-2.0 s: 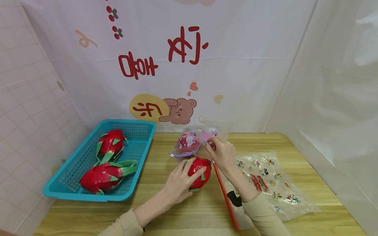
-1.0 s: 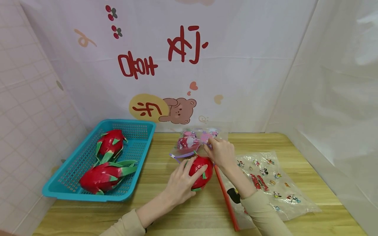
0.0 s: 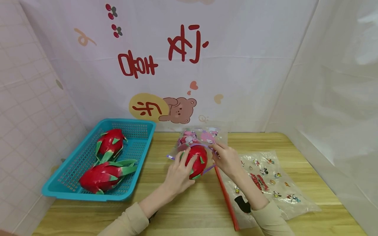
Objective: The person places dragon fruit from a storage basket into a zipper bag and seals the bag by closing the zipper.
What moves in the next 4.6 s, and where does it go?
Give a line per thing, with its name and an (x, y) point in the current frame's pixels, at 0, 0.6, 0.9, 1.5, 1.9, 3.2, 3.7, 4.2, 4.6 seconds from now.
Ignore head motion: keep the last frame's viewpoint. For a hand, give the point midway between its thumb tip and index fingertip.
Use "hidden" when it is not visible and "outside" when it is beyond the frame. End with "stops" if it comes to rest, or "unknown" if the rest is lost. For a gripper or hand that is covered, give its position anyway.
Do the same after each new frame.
red dragon fruit: (196, 161) (201, 165) (202, 166) (204, 165) (206, 162) (208, 160) (209, 159) (209, 158) (211, 154)
left hand: (196, 169) (205, 171) (204, 170) (206, 167) (206, 168) (209, 170) (208, 166) (209, 167) (213, 166)
right hand: (212, 151) (214, 152) (217, 155) (217, 159) (220, 161) (222, 160) stops

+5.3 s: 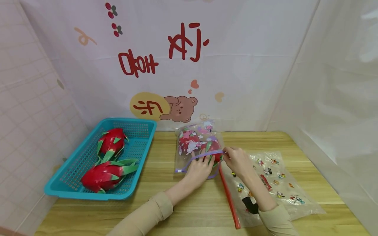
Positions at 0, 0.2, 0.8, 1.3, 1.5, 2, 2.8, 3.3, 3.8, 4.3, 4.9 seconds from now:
red dragon fruit: (212, 151) (212, 149) (212, 148) (211, 146) (210, 145) (210, 138) (208, 136) stops
left hand: (212, 163) (214, 160) (212, 168) (215, 161) (216, 158) (215, 157) (215, 155) (214, 165) (178, 171) (171, 170) (171, 169)
right hand: (225, 155) (224, 155) (225, 152) (225, 153) (225, 153) (225, 151) (224, 149) (224, 151) (222, 163) (236, 165) (232, 172)

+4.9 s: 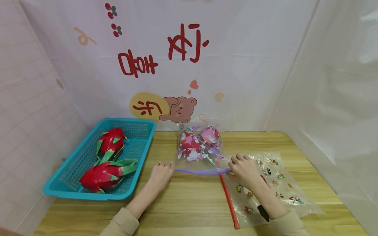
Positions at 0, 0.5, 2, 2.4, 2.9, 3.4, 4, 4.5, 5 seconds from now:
left hand: (170, 169) (172, 166) (181, 166) (175, 166) (173, 165) (173, 165) (168, 166) (145, 167) (146, 168)
right hand: (231, 172) (189, 163) (193, 167) (213, 162) (228, 158) (239, 155) (237, 159) (212, 139) (205, 137)

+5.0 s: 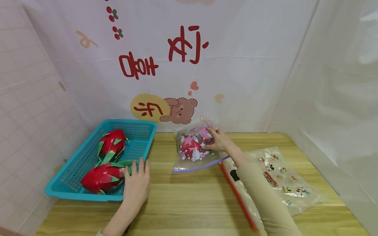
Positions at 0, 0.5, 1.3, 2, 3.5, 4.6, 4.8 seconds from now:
red dragon fruit: (207, 136) (207, 136) (208, 137) (220, 136) (262, 138) stops
clear bag with purple zipper and pink prints: (199, 148) (200, 150) (200, 151) (216, 142) (259, 147) stops
clear cartoon bag with red zipper: (270, 181) (270, 181) (270, 181) (270, 181) (271, 186) (247, 190) (233, 186)
right hand: (206, 138) (206, 138) (214, 140) (232, 129) (234, 164) (214, 177) (204, 173)

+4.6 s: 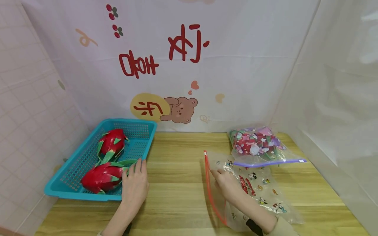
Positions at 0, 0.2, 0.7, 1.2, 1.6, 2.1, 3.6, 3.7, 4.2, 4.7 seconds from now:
clear cartoon bag with red zipper: (248, 190) (235, 186) (211, 180) (193, 166) (188, 160) (187, 160) (189, 155) stops
left hand: (144, 168) (144, 169) (176, 173) (174, 180) (174, 180) (178, 184) (182, 182) (183, 179) (191, 181) (185, 177)
right hand: (214, 176) (204, 172) (188, 168) (185, 167) (196, 170) (207, 170) (212, 154) (209, 154) (211, 151) (220, 155)

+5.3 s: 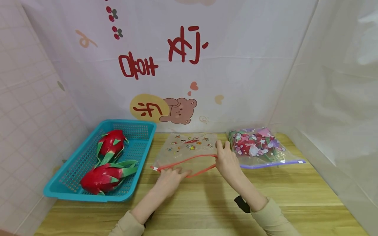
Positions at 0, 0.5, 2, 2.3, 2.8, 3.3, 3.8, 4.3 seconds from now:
red dragon fruit with long green leaves: (103, 178) (103, 178) (103, 178) (103, 178) (105, 177) (106, 177) (106, 172) (113, 163)
left hand: (184, 175) (183, 175) (187, 183) (154, 172) (109, 175) (110, 178) (108, 175) (118, 167)
right hand: (219, 154) (217, 153) (203, 145) (204, 146) (205, 147) (205, 148) (204, 148) (206, 145)

